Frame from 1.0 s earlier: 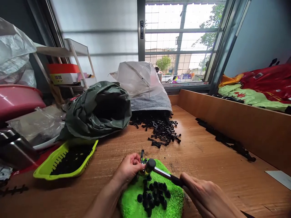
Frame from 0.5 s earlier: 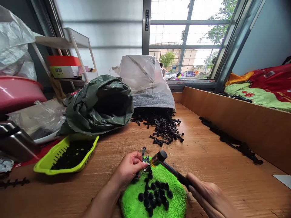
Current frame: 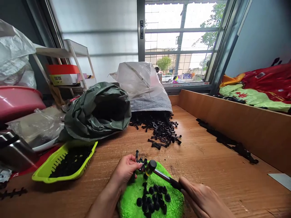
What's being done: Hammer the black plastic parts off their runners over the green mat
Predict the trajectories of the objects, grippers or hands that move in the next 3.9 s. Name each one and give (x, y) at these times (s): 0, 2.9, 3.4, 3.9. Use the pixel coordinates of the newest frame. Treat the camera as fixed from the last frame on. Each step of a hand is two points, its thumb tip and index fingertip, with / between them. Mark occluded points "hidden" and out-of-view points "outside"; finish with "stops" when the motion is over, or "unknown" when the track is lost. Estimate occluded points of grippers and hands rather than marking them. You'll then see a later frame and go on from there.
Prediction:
black plastic runner with parts: (139, 164) (135, 168) stops
left hand: (145, 164)/(137, 163) (142, 167)/(136, 165) (143, 168)/(136, 167) (142, 168)/(133, 167)

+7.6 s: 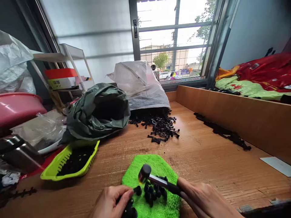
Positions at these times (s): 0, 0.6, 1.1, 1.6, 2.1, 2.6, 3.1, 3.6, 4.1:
black-handled mallet with yellow tip: (166, 185) (190, 166) (190, 167) (187, 168) (183, 175) (184, 174) (182, 177) (182, 177) (177, 178)
black plastic runner with parts: (130, 205) (140, 154) (149, 160) (149, 160) (149, 160) (147, 159) stops
left hand: (134, 190)/(135, 202) (144, 155)/(141, 152) (155, 162)/(150, 160) stops
right hand: (183, 194)/(179, 201) (198, 174)/(189, 177) (198, 175)/(194, 185) (198, 176)/(186, 175) (196, 187)/(187, 178) (202, 189)/(190, 184) (203, 189)/(197, 193) (204, 191)/(199, 196) (193, 189)/(194, 192)

